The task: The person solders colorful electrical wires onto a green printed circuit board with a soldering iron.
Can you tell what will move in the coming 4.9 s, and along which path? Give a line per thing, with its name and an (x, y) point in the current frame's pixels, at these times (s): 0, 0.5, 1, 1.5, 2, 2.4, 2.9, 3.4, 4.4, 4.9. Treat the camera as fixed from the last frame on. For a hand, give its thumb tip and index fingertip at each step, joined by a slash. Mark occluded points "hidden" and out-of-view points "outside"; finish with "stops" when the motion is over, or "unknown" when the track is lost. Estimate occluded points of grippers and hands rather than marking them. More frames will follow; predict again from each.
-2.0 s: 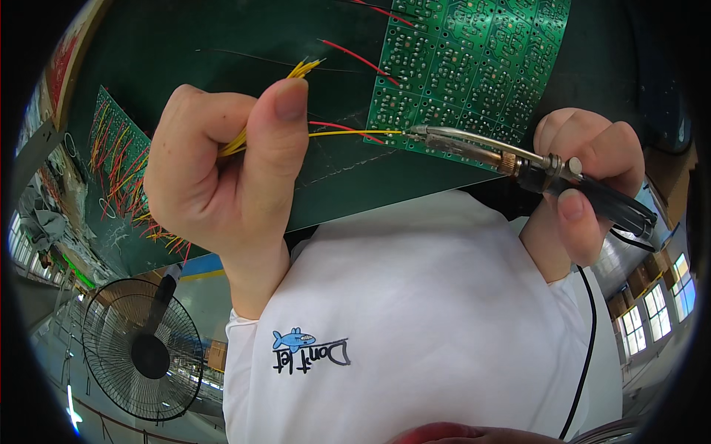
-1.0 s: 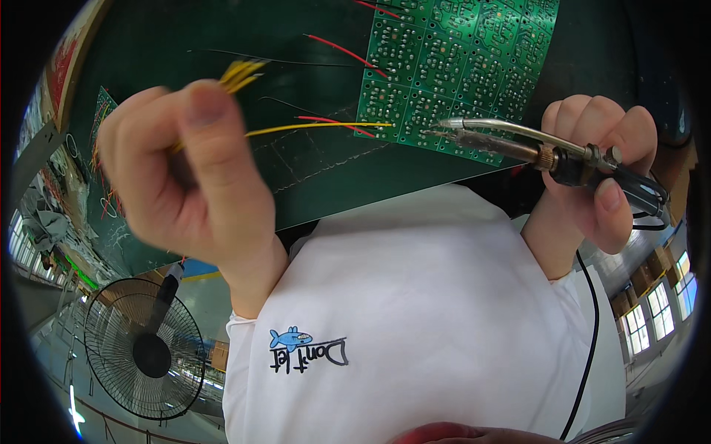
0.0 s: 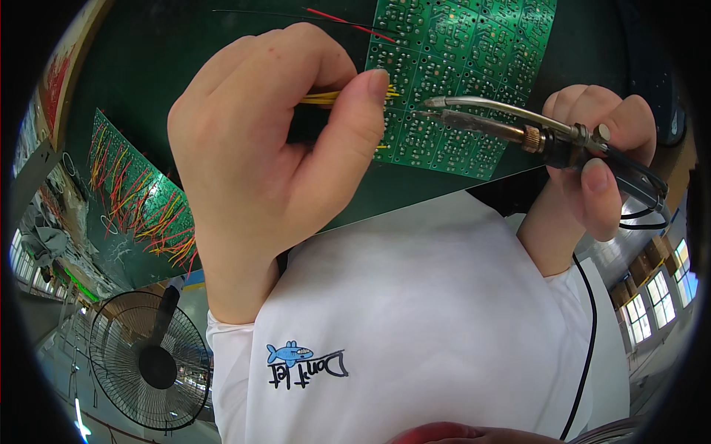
soldering iron with solder feed tube: (555, 148) (543, 138) (557, 141) (577, 130) (575, 94) (583, 103) (589, 102) (576, 91) (573, 75) (565, 90)
bunch of yellow wires: (328, 99) (328, 98) (329, 98) (325, 118) hidden (311, 12) (340, 16) (343, 12) (307, 32) (322, 34)
right hand: (588, 177)/(602, 134) (573, 169)/(590, 129) (592, 176)/(604, 136) (624, 165)/(621, 131) (624, 131)/(618, 97) (624, 132)/(623, 103) (624, 140)/(630, 96) (611, 120)/(623, 93) (626, 116)/(620, 86) (608, 121)/(609, 88)

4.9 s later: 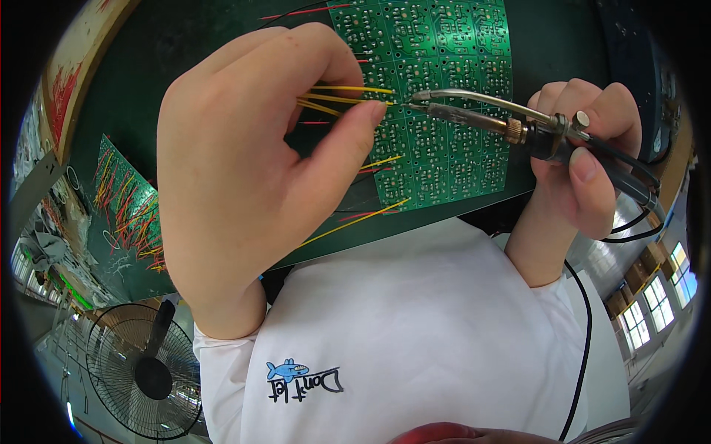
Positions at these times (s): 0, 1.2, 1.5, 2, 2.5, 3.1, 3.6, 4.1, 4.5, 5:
soldering iron with solder feed tube: (540, 139) (559, 118) (612, 89) (577, 76) (562, 81) (557, 79) (572, 79) (556, 77) (558, 76) (579, 61)
bunch of yellow wires: (328, 98) (338, 91) (348, 90) (361, 57) (351, 58) (348, 57) (351, 57) (357, 64) (356, 61) (352, 60)
left hand: (355, 99)/(338, 90) (381, 99)/(377, 80) (382, 86)/(361, 82) (381, 30)/(353, 53) (368, 29)/(346, 56) (369, 27)/(346, 50) (373, 29)/(351, 49) (391, 51)/(370, 52) (389, 51)/(368, 51) (381, 47)/(366, 41)
right hand: (578, 166)/(584, 133) (601, 144)/(599, 120) (653, 131)/(646, 100) (620, 100)/(618, 78) (609, 101)/(606, 76) (595, 94)/(601, 78) (613, 95)/(611, 73) (599, 94)/(600, 74) (602, 91)/(602, 71) (624, 84)/(616, 63)

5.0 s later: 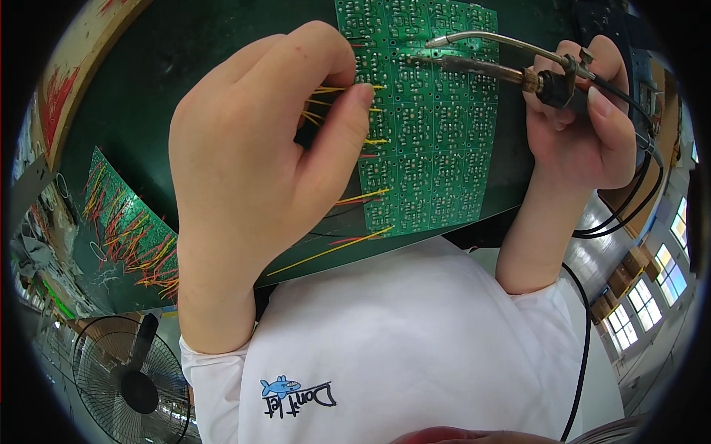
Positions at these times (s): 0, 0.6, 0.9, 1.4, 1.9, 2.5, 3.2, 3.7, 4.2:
soldering iron with solder feed tube: (552, 88) (554, 77) (560, 78) (561, 86) (554, 92) (541, 89) (563, 74) (559, 78) (554, 65)
bunch of yellow wires: (320, 98) (369, 130) (296, 73) (344, 70) (351, 70) (349, 69) (343, 74) hidden hidden
green printed circuit board: (425, 117) (449, 143) (445, 152) stops
left hand: (349, 83)/(334, 79) (368, 122)/(373, 113) (357, 58)/(335, 65) (390, 55)/(365, 72) (393, 54)/(369, 70) (388, 51)/(365, 67) (378, 63)/(358, 72) unknown
right hand: (599, 110)/(592, 87) (602, 105)/(589, 84) (607, 105)/(601, 89) (601, 113)/(595, 91) (593, 110)/(584, 86) (579, 107)/(574, 78) (603, 86)/(597, 81) (592, 82)/(587, 83) (587, 68)/(582, 72)

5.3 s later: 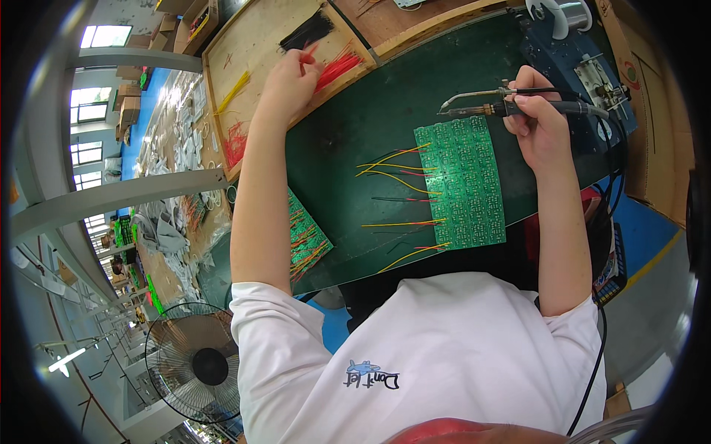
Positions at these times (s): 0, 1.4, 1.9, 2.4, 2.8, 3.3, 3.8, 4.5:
soldering iron with solder feed tube: (502, 109) (500, 110) (497, 107) (503, 108) (501, 105) (503, 104) (570, 118) (570, 101)
bunch of red wires: (308, 60) (301, 68) (300, 166) (292, 171) (298, 171) (362, 188) (447, 247) (328, 300)
left hand: (316, 64)/(306, 66) (307, 68)/(299, 71) (276, 163)/(293, 141) (301, 157)/(308, 154) (290, 157)/(294, 155) (359, 194)/(361, 185) (447, 245)/(442, 233) (331, 303)/(332, 297)
right hand: (518, 97)/(525, 102) (513, 97)/(521, 104) (514, 95)/(522, 103) (521, 96)/(522, 102) (520, 93)/(523, 100) (524, 97)/(529, 100) (595, 114)/(590, 113) (597, 107)/(598, 110)

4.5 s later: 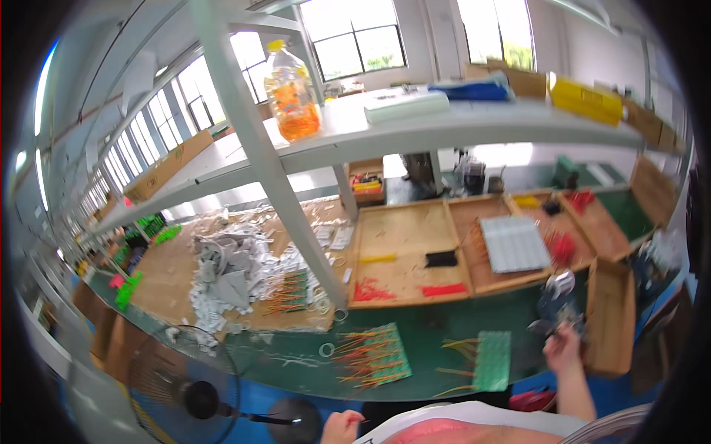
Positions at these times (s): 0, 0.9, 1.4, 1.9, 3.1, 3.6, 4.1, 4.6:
soldering iron with solder feed tube: (552, 327) (541, 358) (521, 350) (515, 371) (507, 358) (516, 328) (525, 310) (519, 330)
bunch of red wires: (353, 417) (446, 350) (466, 359) (443, 374) (451, 383) (468, 339) stops
left hand: (354, 420)/(357, 417) (452, 353)/(444, 356) (471, 364)/(467, 360) (456, 371)/(455, 362) (451, 386)/(452, 378) (468, 335)/(461, 340) stops
right hand: (565, 328)/(565, 330) (540, 359)/(542, 358) (513, 350)/(519, 349) (509, 364)/(513, 364) (506, 363)/(513, 357) (524, 326)/(524, 324) (543, 306)/(528, 305) (528, 322)/(524, 322)

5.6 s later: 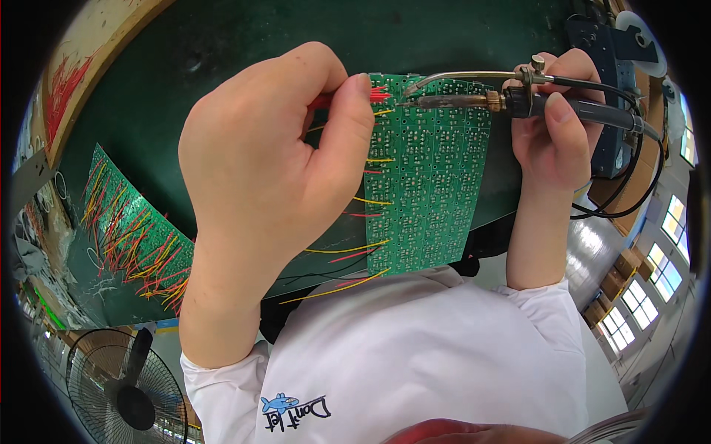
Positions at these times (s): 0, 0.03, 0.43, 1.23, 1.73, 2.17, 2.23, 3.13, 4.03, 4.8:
soldering iron with solder feed tube: (517, 102) (518, 103) (534, 102) (518, 101) (526, 102) (524, 103) (524, 103) (532, 103) (536, 98) (527, 101)
left hand: (352, 79)/(332, 107) (351, 80)/(332, 108) (361, 84)/(342, 103) (356, 88)/(337, 104) (356, 88)/(340, 103) (358, 85)/(339, 101) (357, 85)/(338, 102) (358, 88)/(337, 110) (372, 88)/(351, 105) (367, 87)/(348, 103)
right hand: (556, 111)/(548, 84) (554, 109)/(548, 84) (574, 111)/(564, 91) (562, 112)/(548, 79) (567, 111)/(557, 88) (569, 115)/(556, 88) (568, 115)/(556, 88) (574, 113)/(565, 90) (578, 106)/(564, 87) (576, 114)/(556, 85)

